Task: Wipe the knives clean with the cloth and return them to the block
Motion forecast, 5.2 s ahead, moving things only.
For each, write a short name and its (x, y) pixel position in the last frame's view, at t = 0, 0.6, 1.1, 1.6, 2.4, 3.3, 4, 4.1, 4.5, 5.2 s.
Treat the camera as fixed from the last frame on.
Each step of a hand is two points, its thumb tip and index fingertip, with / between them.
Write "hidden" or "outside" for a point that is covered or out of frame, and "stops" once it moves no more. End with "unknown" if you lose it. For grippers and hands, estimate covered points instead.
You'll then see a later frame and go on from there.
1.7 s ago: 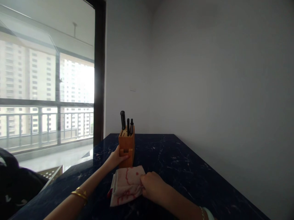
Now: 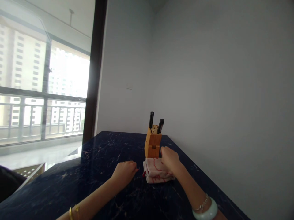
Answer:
black-handled steel cleaver: (151, 120) (151, 119) (153, 108) (125, 151) (124, 156) (129, 171) (134, 175) stops
pink patterned cloth: (158, 170) (158, 170) (158, 170) (158, 170) (158, 170) (159, 172) (155, 177) stops
left hand: (138, 168)/(135, 171) (136, 171)/(132, 177) (135, 172)/(129, 178) (120, 150)/(133, 157) (120, 163)/(121, 171) (124, 169)/(120, 187) (133, 179)/(128, 189) (133, 179)/(127, 188) (132, 178)/(127, 186) (132, 178)/(128, 184)
right hand: (164, 154)/(161, 153) (148, 119)/(150, 119) (151, 88)/(152, 88) (123, 169)/(113, 166) (147, 168)/(149, 168) (163, 155)/(164, 157) (148, 164)/(146, 164) (147, 165)/(145, 165) (147, 171)/(144, 163) (146, 168)/(147, 166)

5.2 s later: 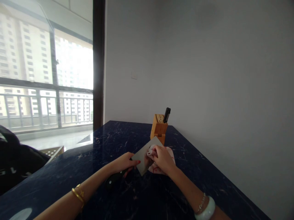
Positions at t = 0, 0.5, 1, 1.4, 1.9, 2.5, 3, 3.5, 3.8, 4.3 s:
left hand: (140, 161)/(136, 167) (140, 160)/(137, 164) (140, 160)/(137, 163) (140, 160)/(138, 163) (141, 160)/(138, 163) (140, 152)/(138, 163) (140, 153)/(137, 163) (140, 154)/(137, 162) stops
right hand: (153, 154)/(153, 152) (156, 153)/(156, 151) (156, 154)/(157, 152) (156, 154)/(156, 152) (155, 153)/(156, 151) (158, 150)/(159, 148) (158, 155)/(156, 152) (160, 153)/(159, 150) (165, 146)/(166, 144) (164, 141)/(166, 141)

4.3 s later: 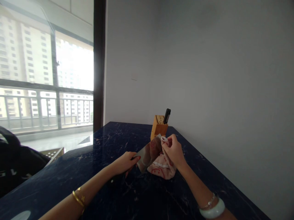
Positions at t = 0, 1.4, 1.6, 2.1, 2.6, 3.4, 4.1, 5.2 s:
left hand: (140, 157)/(137, 163) (142, 157)/(138, 164) (142, 157)/(138, 164) (143, 157)/(139, 164) (142, 157)/(138, 163) (142, 163)/(141, 163) stops
right hand: (165, 143)/(167, 142) (154, 151)/(152, 147) (151, 154)/(150, 152) (158, 150)/(155, 144) (154, 156)/(150, 149) (153, 155)/(149, 151) (151, 156)/(149, 152) (154, 152)/(152, 147)

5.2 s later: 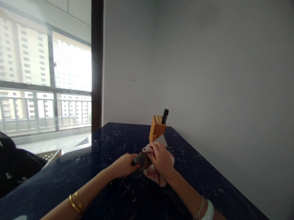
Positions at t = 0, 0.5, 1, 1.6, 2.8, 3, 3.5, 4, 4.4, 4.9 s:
left hand: (140, 165)/(138, 165) (139, 165)/(138, 164) (139, 166)/(138, 164) (139, 165)/(138, 165) (139, 165)/(139, 165) (139, 165)/(139, 164) (139, 165)/(139, 164) (139, 166)/(139, 164) (140, 167)/(139, 164) (139, 168)/(133, 173)
right hand: (152, 152)/(150, 148) (154, 152)/(152, 147) (154, 152)/(152, 148) (155, 153)/(153, 149) (156, 157)/(154, 155) (153, 160)/(152, 157) (152, 152)/(151, 149) (156, 147)/(153, 144) (149, 151)/(149, 148) (152, 149)/(152, 149)

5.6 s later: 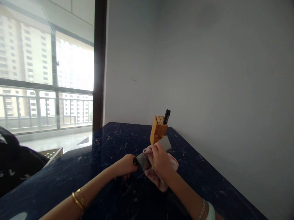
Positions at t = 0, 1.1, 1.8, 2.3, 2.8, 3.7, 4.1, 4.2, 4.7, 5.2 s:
black-handled steel cleaver: (147, 158) (153, 151) (154, 150) (155, 149) (155, 149) (156, 148) (154, 150) stops
left hand: (138, 167)/(135, 171) (139, 167)/(139, 170) (139, 167)/(139, 170) (139, 167)/(137, 171) (140, 167)/(139, 171) stops
right hand: (150, 153)/(149, 151) (144, 161)/(145, 160) (146, 161)/(146, 160) (150, 155)/(148, 155) (148, 157)/(147, 156) unknown

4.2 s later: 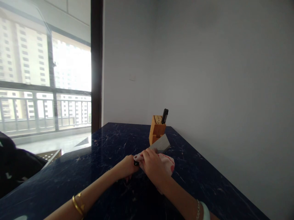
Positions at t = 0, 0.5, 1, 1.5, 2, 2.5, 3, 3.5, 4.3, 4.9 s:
black-handled steel cleaver: (152, 149) (151, 149) (152, 149) (146, 156) (154, 147) (154, 147) (151, 149) (148, 152) stops
pink patterned cloth: (160, 168) (161, 168) (161, 169) (160, 171) (161, 171) (160, 169) (161, 169) (160, 173) stops
right hand: (143, 160)/(142, 158) (144, 161)/(143, 159) (144, 160)/(143, 158) (150, 150)/(150, 150) (147, 157)/(145, 156) (145, 155)/(144, 154) (145, 161)/(144, 159) (148, 164)/(145, 161) (147, 167)/(145, 164) (149, 164)/(147, 162)

